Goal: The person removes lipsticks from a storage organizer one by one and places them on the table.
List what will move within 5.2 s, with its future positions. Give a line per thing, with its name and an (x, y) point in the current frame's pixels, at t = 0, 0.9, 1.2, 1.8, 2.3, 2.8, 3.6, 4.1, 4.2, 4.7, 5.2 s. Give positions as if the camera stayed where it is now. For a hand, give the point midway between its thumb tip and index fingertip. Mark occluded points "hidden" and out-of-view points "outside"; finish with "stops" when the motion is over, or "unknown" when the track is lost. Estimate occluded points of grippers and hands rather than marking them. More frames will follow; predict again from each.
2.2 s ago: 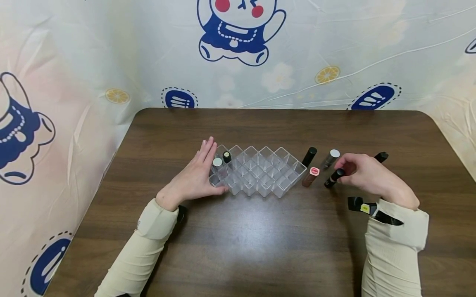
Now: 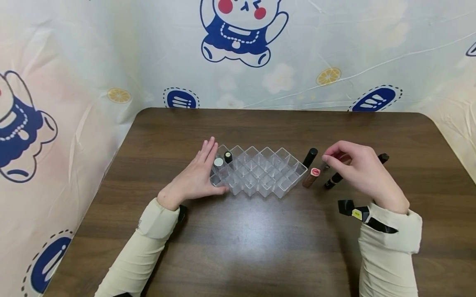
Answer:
right hand: (317, 159) (259, 166) (239, 169) (224, 161) (219, 160) (218, 161) (219, 159) (219, 158) stops

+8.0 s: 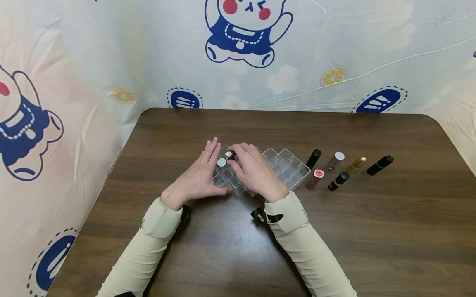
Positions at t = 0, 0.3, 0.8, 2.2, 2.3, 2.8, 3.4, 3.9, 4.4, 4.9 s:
black lipstick with a pale yellow round end label: (231, 156) (231, 154) (232, 152) (237, 150) (237, 149) (238, 150) (239, 149) (242, 149) (249, 152) (256, 154)
right hand: (221, 157) (222, 154) (222, 149) (229, 148) (229, 148) (229, 148) (230, 147) (234, 148) (241, 150) (249, 153)

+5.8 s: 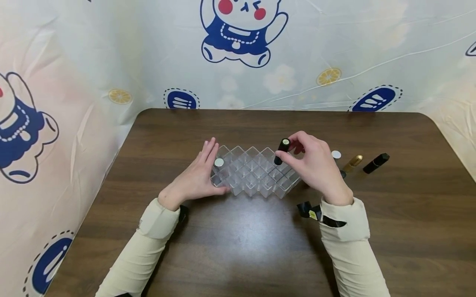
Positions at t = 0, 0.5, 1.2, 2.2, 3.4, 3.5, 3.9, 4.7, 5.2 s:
black lipstick with a pale yellow round end label: (282, 152) (302, 151) (332, 152) (365, 159) (366, 169) (366, 169) (365, 172) (363, 178) (363, 179)
right hand: (277, 151) (297, 149) (327, 150) (362, 157) (361, 168) (361, 168) (359, 171) (358, 177) (357, 178)

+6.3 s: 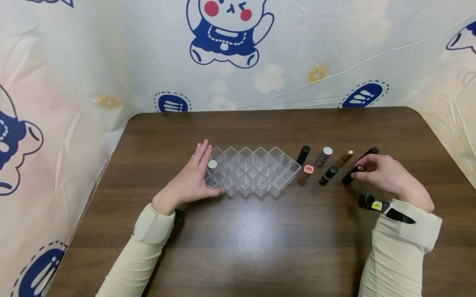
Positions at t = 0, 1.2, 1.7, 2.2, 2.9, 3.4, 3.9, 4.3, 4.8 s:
right hand: (347, 172) (353, 159) (353, 155) (347, 152) (340, 152) (335, 152) (326, 153) (319, 154) (310, 152)

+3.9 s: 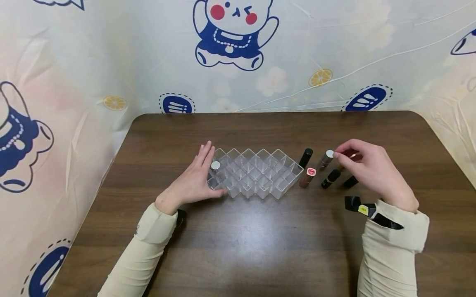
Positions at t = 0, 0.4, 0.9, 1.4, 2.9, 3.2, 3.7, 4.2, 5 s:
right hand: (329, 155) (322, 156) (313, 154) (290, 154) (209, 168) stops

